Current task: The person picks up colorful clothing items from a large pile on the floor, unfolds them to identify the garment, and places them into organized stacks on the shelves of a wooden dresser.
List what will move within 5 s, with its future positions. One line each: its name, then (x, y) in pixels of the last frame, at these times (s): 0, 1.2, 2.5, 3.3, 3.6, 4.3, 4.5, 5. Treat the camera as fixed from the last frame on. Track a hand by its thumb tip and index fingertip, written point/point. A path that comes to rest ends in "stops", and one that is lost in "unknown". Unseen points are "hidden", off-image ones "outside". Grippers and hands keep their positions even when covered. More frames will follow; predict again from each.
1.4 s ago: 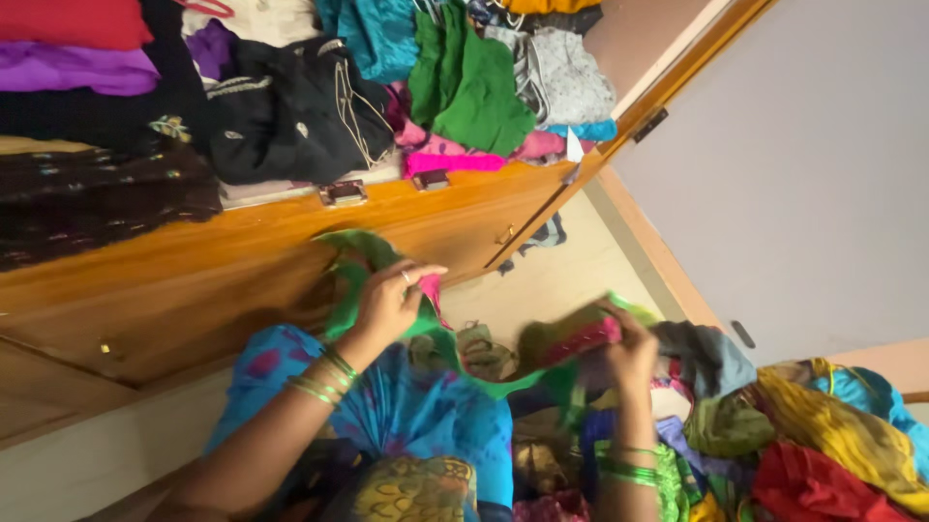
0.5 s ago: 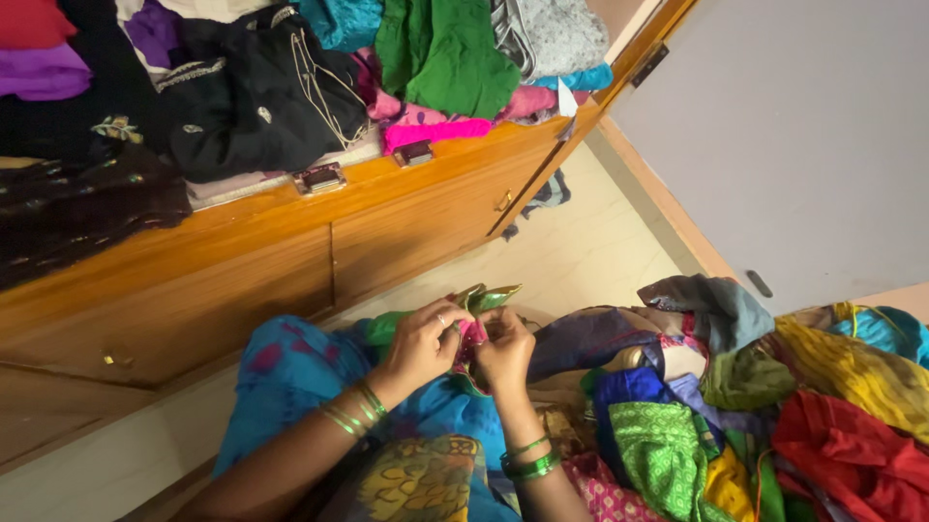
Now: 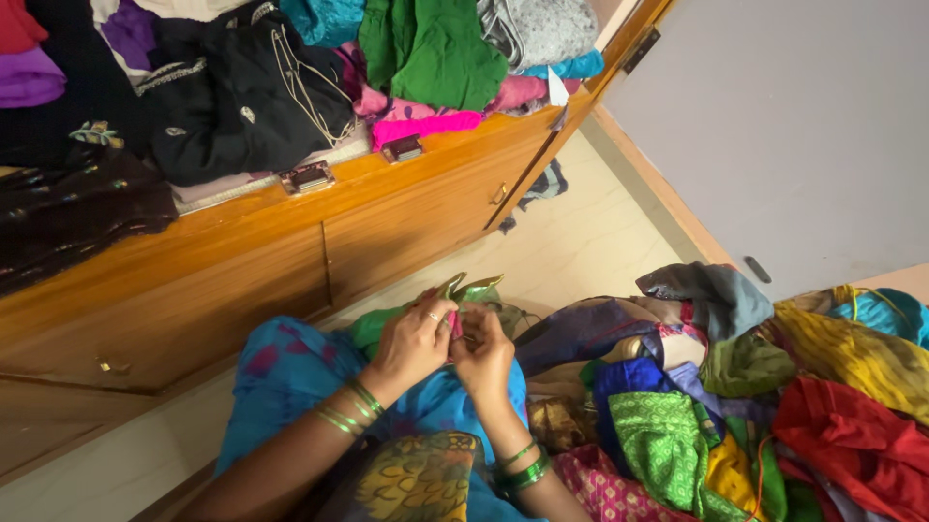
green and yellow blouse with pink trim: (454, 313) (439, 311) (540, 339) (540, 359) (543, 367) (570, 359) (547, 376) (520, 329)
left hand: (446, 321)/(453, 305) (399, 282)/(415, 261) (424, 307)/(431, 301) (463, 332)/(462, 298) (467, 346)/(462, 324) (496, 321)/(513, 304) (478, 323)/(487, 301) (458, 376)/(468, 378)
right hand: (455, 331)/(464, 307) (482, 326)/(493, 308) (617, 313)/(634, 303) (623, 364)/(628, 349) (620, 370)/(627, 356) (679, 406)/(699, 379) (671, 368)/(680, 351) (653, 427)/(646, 414)

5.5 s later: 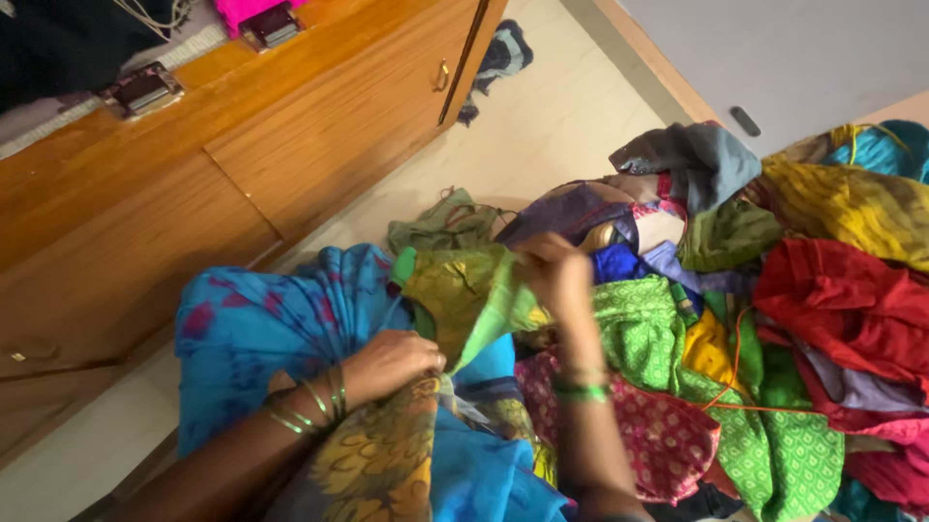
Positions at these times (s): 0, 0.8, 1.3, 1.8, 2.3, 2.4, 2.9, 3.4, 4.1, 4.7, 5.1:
green and yellow blouse with pink trim: (464, 294) (457, 280) (461, 296) (470, 293) (441, 282) (418, 268) (455, 65) outside outside hidden hidden
left hand: (433, 369)/(437, 368) (429, 359)/(434, 297) (454, 336)/(434, 327) (452, 311)/(450, 308) (416, 236)/(408, 212) (382, 209)/(370, 185) (164, 71)/outside (173, 94)/(115, 24) (175, 96)/(121, 26) (111, 122)/(33, 71) (364, 145)/(338, 87)
right hand: (522, 263)/(520, 250) (463, 327)/(466, 314) (490, 309)/(496, 296) (453, 348)/(457, 294) (458, 281)/(452, 283) (459, 262)/(446, 262) (520, 85)/(497, 57) outside outside (377, 174)/(376, 176) (658, 262)/(673, 258)

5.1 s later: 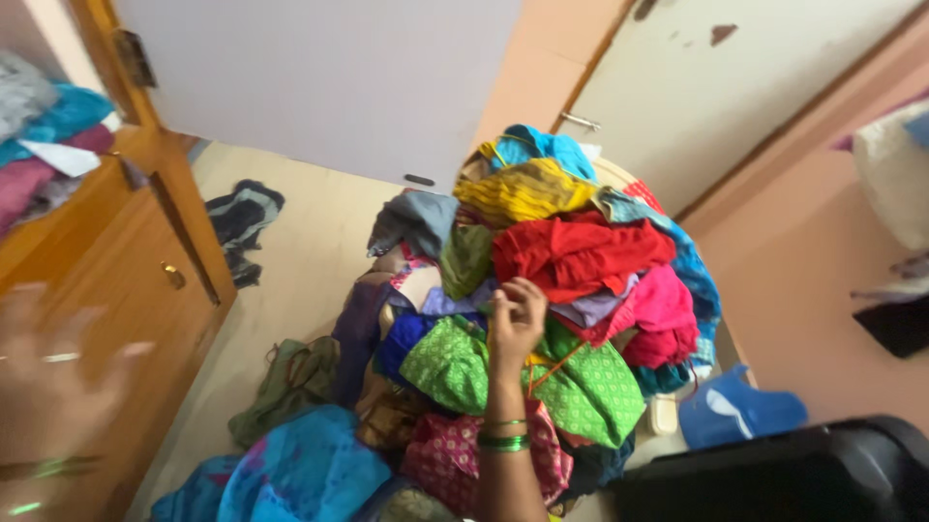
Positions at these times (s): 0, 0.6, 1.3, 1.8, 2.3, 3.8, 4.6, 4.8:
red blouse: (578, 254) (648, 283) (461, 331) (320, 358) (310, 354) (313, 380) (320, 339) (320, 341)
left hand: (192, 339)/(144, 305) (416, 377)/(401, 340) (409, 376)/(403, 345) (315, 326)/(312, 305) (261, 339)/(243, 308) (313, 364)/(314, 355) (275, 349)/(274, 342) (287, 362)/(254, 346)
right hand: (497, 295)/(505, 286) (611, 309)/(656, 301) (401, 424)/(405, 371) (398, 395)/(400, 343) (395, 342)/(389, 337) (316, 350)/(305, 302) (361, 307)/(353, 300) (362, 303)/(353, 299)

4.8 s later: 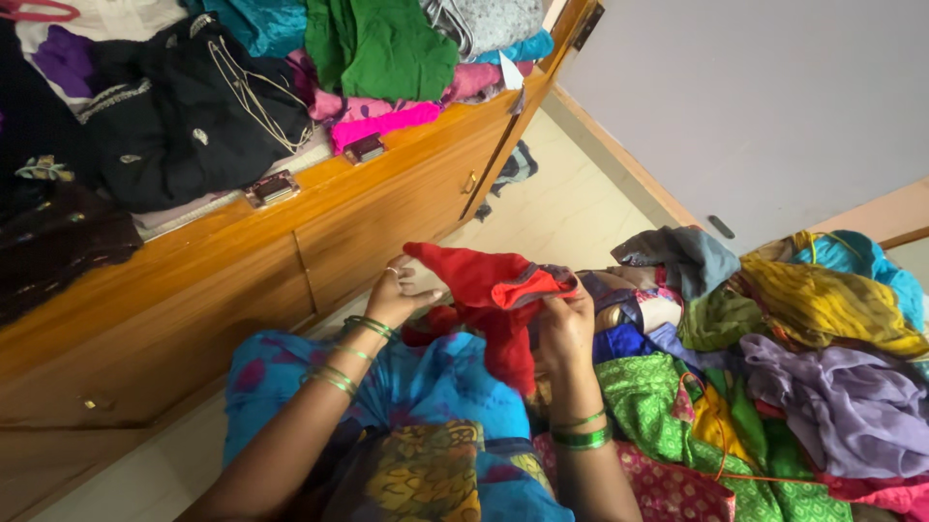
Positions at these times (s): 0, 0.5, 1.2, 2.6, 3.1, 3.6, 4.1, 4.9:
red blouse: (486, 293) (498, 300) (462, 311) (585, 231) (525, 253) (434, 315) (435, 308) (405, 310)
left hand: (438, 291)/(419, 263) (428, 266)/(426, 263) (473, 292)/(459, 280) (354, 289)/(342, 289) (376, 261)/(380, 264) (407, 291)/(425, 258) (408, 288)/(411, 288) (392, 273)/(393, 275)
right hand: (545, 284)/(539, 276) (589, 292)/(590, 279) (479, 288)/(482, 283) (806, 131)/(805, 127) (634, 190)/(634, 190) (474, 259)/(462, 254) (468, 283)/(473, 248) (446, 298)/(445, 283)

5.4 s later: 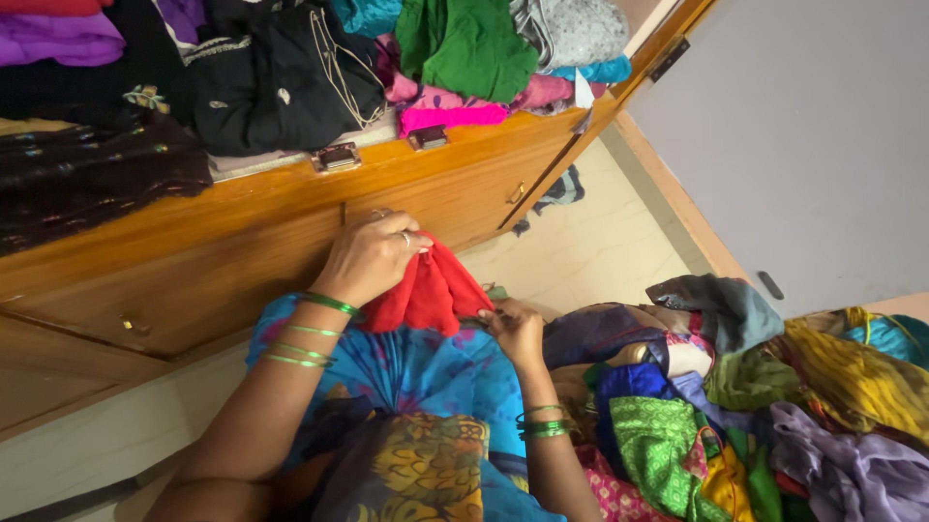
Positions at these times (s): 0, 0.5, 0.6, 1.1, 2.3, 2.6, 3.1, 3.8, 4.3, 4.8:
red blouse: (428, 293) (429, 295) (428, 293) (427, 295) (460, 317) (453, 311) (432, 309) (430, 309) (435, 308) (451, 298)
left hand: (423, 247)/(425, 247) (412, 247)/(419, 245) (410, 244)/(417, 241) (413, 247)/(417, 244) (448, 300)/(450, 306) (434, 281)/(438, 287) (421, 267)/(430, 269) stops
right hand: (483, 310)/(489, 309) (497, 330)/(513, 323) (502, 334)/(511, 324) (505, 334)/(509, 326) (577, 299)/(586, 297) (557, 305)/(567, 293) (508, 322)/(511, 309) (448, 348)/(452, 343) (497, 323)/(497, 316) (552, 311)/(567, 300)

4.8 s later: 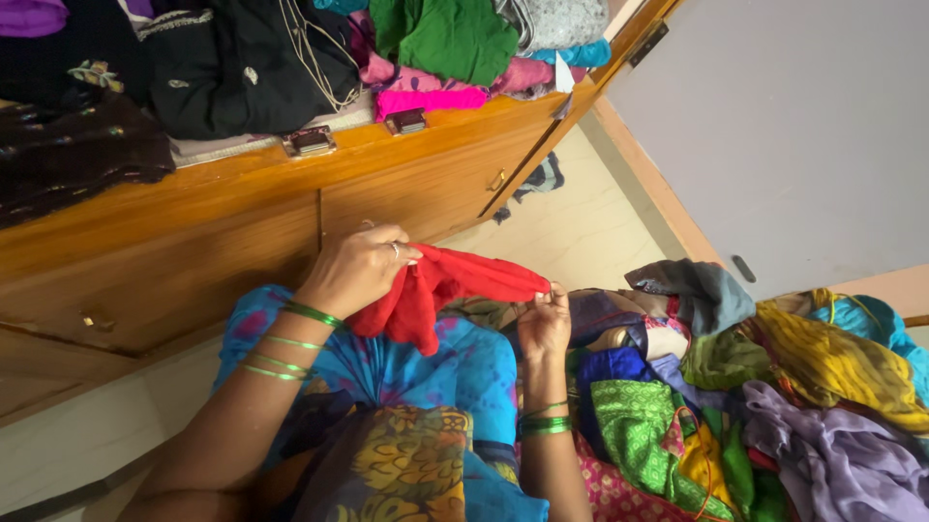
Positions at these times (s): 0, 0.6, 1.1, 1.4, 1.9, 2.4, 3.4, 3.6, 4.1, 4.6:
red blouse: (436, 287) (447, 293) (439, 288) (433, 286) (406, 295) (411, 289) (513, 305) (483, 303) (507, 304) (476, 354)
left hand: (407, 259)/(414, 261) (409, 260)/(416, 261) (401, 261)/(411, 262) (400, 259)/(410, 261) (405, 249)/(406, 249) (397, 250)/(401, 248) (427, 266)/(443, 256) (432, 232)/(443, 229) (437, 339)/(454, 343) (436, 423)/(441, 426)
right hand: (537, 298)/(552, 287) (578, 299)/(586, 293) (532, 299)/(535, 283) (537, 277)/(533, 274) (435, 326)/(435, 320) (453, 320)/(453, 312) (641, 321)/(647, 320) (618, 292)/(621, 282) (615, 393)/(612, 386) (524, 344)/(534, 321)

